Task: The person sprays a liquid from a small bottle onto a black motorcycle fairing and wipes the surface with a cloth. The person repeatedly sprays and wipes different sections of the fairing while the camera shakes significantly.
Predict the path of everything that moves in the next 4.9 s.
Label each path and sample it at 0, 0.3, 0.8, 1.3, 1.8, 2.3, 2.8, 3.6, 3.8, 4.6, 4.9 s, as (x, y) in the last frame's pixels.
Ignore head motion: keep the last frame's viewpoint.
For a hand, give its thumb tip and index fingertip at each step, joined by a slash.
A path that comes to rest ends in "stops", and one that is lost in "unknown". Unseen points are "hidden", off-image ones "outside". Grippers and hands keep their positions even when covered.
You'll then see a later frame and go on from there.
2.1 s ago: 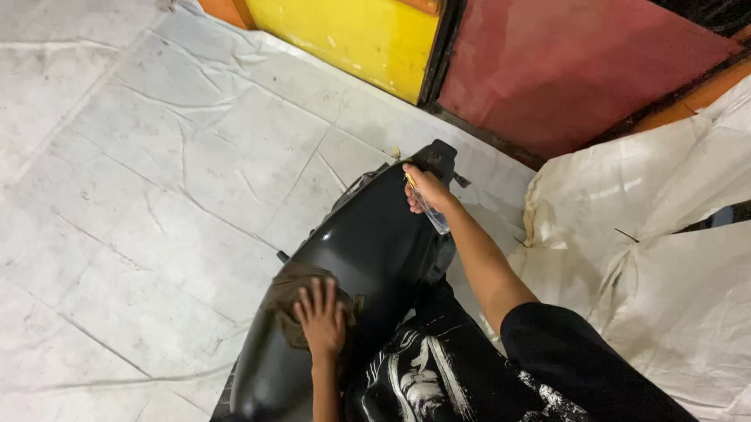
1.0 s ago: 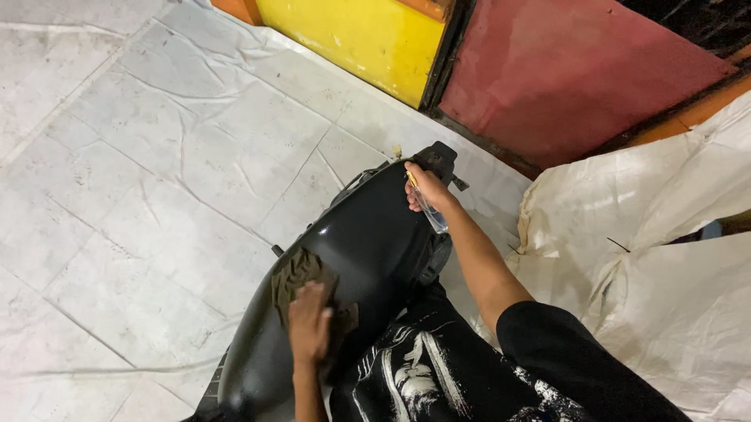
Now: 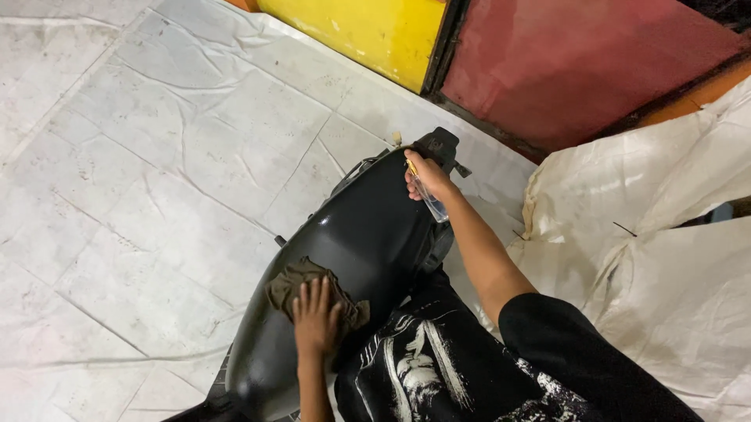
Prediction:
small clear spray bottle with gold top: (428, 197) (428, 195) hidden hidden hidden hidden hidden hidden (416, 217) (408, 212) (405, 227)
olive-brown cloth: (311, 298) (310, 295) (318, 309) (293, 322) (296, 318) (307, 327) (320, 323) (315, 316) (318, 322) (312, 307) (320, 299)
left hand: (340, 303)/(324, 278) (346, 298)/(330, 273) (307, 292)/(283, 281) (320, 328)/(303, 304) (318, 336)/(303, 314) (328, 337)/(308, 316) (328, 326)/(306, 310) (349, 335)/(341, 310) (305, 316)/(289, 294) (319, 294)/(304, 279) (343, 300)/(339, 278)
right hand: (407, 151)/(410, 181) (408, 150)/(411, 180) (377, 213)/(388, 237) (394, 224)/(406, 239) (390, 227)/(403, 242) (454, 213)/(449, 232) (486, 185)/(477, 182) (408, 230)/(409, 240) (389, 180)/(395, 206) (384, 169)/(390, 193) (375, 191)/(383, 213)

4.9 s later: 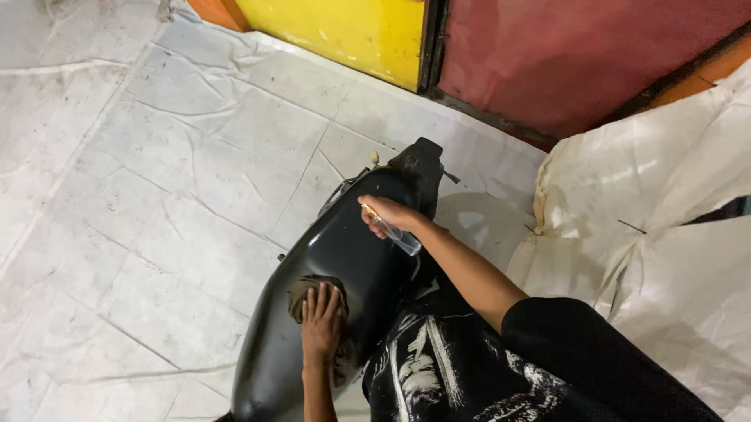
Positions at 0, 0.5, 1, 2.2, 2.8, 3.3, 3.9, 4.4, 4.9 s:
small clear spray bottle with gold top: (394, 233) (419, 236) (440, 263) (370, 210) (334, 251) (366, 281) (422, 233) (467, 236) (359, 190)
olive-brown cloth: (319, 311) (310, 321) (293, 310) (355, 257) (298, 294) (350, 311) (347, 288) (393, 317) (343, 260)
left hand: (341, 310)/(336, 288) (305, 313)/(292, 300) (308, 276)/(279, 273) (315, 249)/(320, 252) (290, 329)/(286, 324) (349, 303)/(349, 284) (305, 326)/(300, 321) (347, 359)/(341, 352) (322, 270)/(302, 262)
right hand: (361, 200)/(371, 222) (399, 189)/(393, 217) (407, 231)/(408, 253) (353, 217)/(354, 210) (317, 265)/(315, 256) (366, 301)/(330, 282) (393, 256)/(395, 249) (439, 245)/(428, 243) (344, 198)/(344, 196)

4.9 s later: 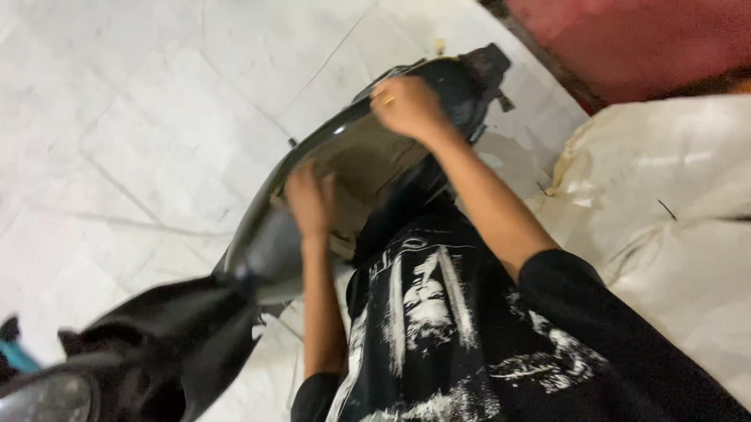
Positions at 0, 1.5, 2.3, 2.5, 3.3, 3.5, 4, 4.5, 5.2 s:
small clear spray bottle with gold top: (394, 103) (451, 132) (450, 134) (449, 136) (449, 135) (452, 135) (482, 209) (474, 242) (467, 237)
olive-brown cloth: (356, 173) (366, 179) (376, 169) (375, 169) (381, 176) (379, 179) (404, 158) (413, 146) (406, 147)
left hand: (332, 177)/(314, 163) (401, 187)/(389, 158) (415, 180)/(414, 152) (422, 176)/(419, 148) (439, 191)/(426, 155) (432, 197)/(422, 162) (452, 172)/(453, 141) (466, 161)/(472, 122) (456, 167)/(459, 118)
right hand: (376, 107)/(376, 105) (431, 95)/(434, 99) (434, 99)/(435, 100) (432, 99)/(434, 100) (431, 99)/(432, 103) (434, 97)/(431, 103) (489, 169)/(475, 166) (477, 204)/(467, 206) (473, 209)/(464, 204)

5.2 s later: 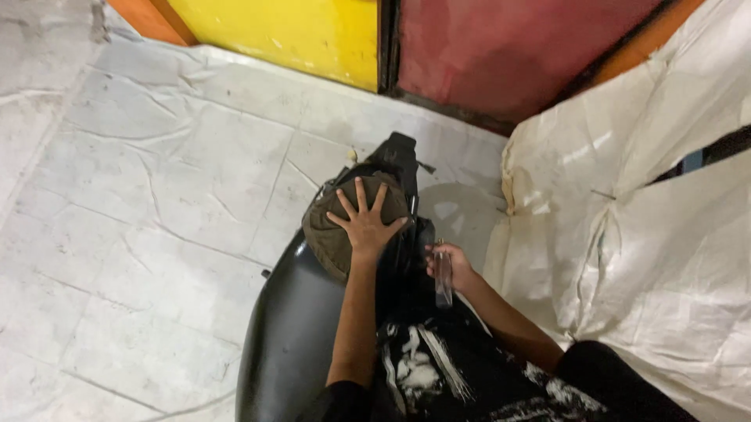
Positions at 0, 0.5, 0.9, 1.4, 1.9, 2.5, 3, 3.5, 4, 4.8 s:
small clear spray bottle with gold top: (442, 275) (444, 272) (443, 275) (422, 270) (399, 270) (393, 179) (421, 241) (414, 254) (410, 264) (403, 267)
olive-brown cloth: (352, 223) (351, 229) (340, 273) (334, 306) (324, 325) (307, 338) (312, 347) (305, 343) (307, 347) (315, 341)
left hand: (403, 221)/(385, 182) (401, 222)/(371, 186) (368, 277)/(338, 254) (345, 310)/(317, 298) (335, 318)/(302, 312) (323, 322)/(298, 315) (336, 350)/(324, 340) (306, 343)/(276, 350) (340, 337)/(307, 323) (338, 339)/(304, 325)
right hand: (436, 248)/(427, 247) (439, 244)/(429, 243) (438, 246)/(429, 245) (412, 248)/(396, 241) (380, 262)/(359, 243) (392, 162)/(376, 138) (414, 224)/(399, 204) (401, 239)/(387, 217) (391, 255)/(375, 233) (386, 265)/(367, 242)

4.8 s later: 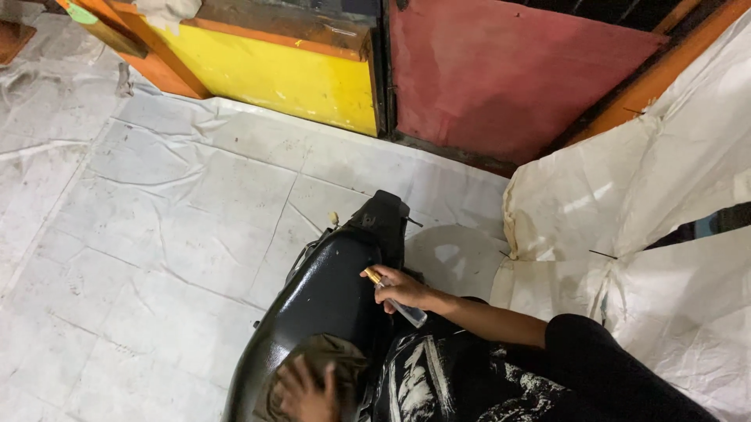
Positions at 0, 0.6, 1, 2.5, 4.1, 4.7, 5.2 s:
small clear spray bottle with gold top: (397, 300) (393, 305) (393, 304) (373, 293) (361, 277) (368, 251) (369, 250)
olive-brown cloth: (312, 375) (309, 371) (302, 363) (311, 358) hidden hidden (308, 382)
left hand: (336, 373)/(302, 358) (331, 352)/(299, 341) (339, 340)/(312, 324) (306, 358)/(275, 363) unknown
right hand: (379, 298)/(361, 276) (376, 301)/(359, 280) (376, 304)/(358, 282) (376, 308)/(357, 288) (341, 276)/(332, 258) (351, 250)/(344, 237) (353, 248)/(344, 237)

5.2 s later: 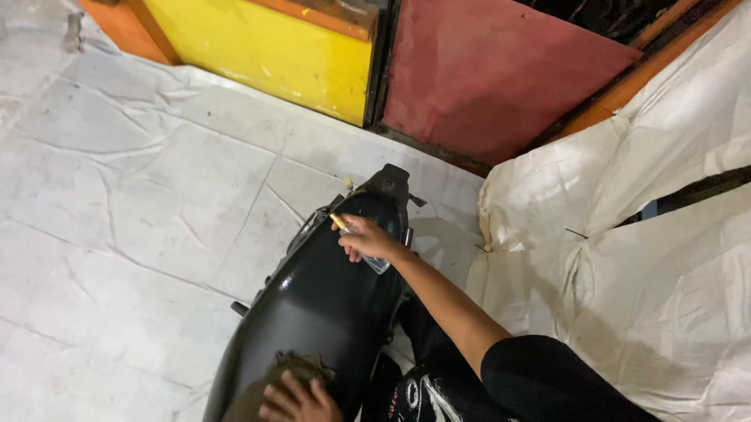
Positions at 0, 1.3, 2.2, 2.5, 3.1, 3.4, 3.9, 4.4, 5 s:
small clear spray bottle with gold top: (361, 245) (360, 240) (360, 240) (358, 237) (363, 228) (364, 228) (364, 229) (362, 248) (370, 239)
olive-brown cloth: (282, 392) (278, 421) (276, 403) (273, 407) (268, 369) (301, 348) (308, 330) stops
left hand: (316, 381)/(287, 376) (319, 372)/(290, 361) (274, 396)/(244, 401) (315, 357)/(286, 346) (273, 375)/(247, 373) (343, 339)/(312, 323) (316, 333)/(285, 332) (331, 326)/(328, 320) (346, 304)/(315, 289)
right hand: (344, 242)/(333, 230) (343, 236)/(331, 226) (344, 235)/(331, 224) (339, 233)/(330, 223) (344, 226)/(334, 215) (347, 222)/(338, 211) (346, 223)/(337, 210) (340, 242)/(324, 235) (349, 237)/(338, 231)

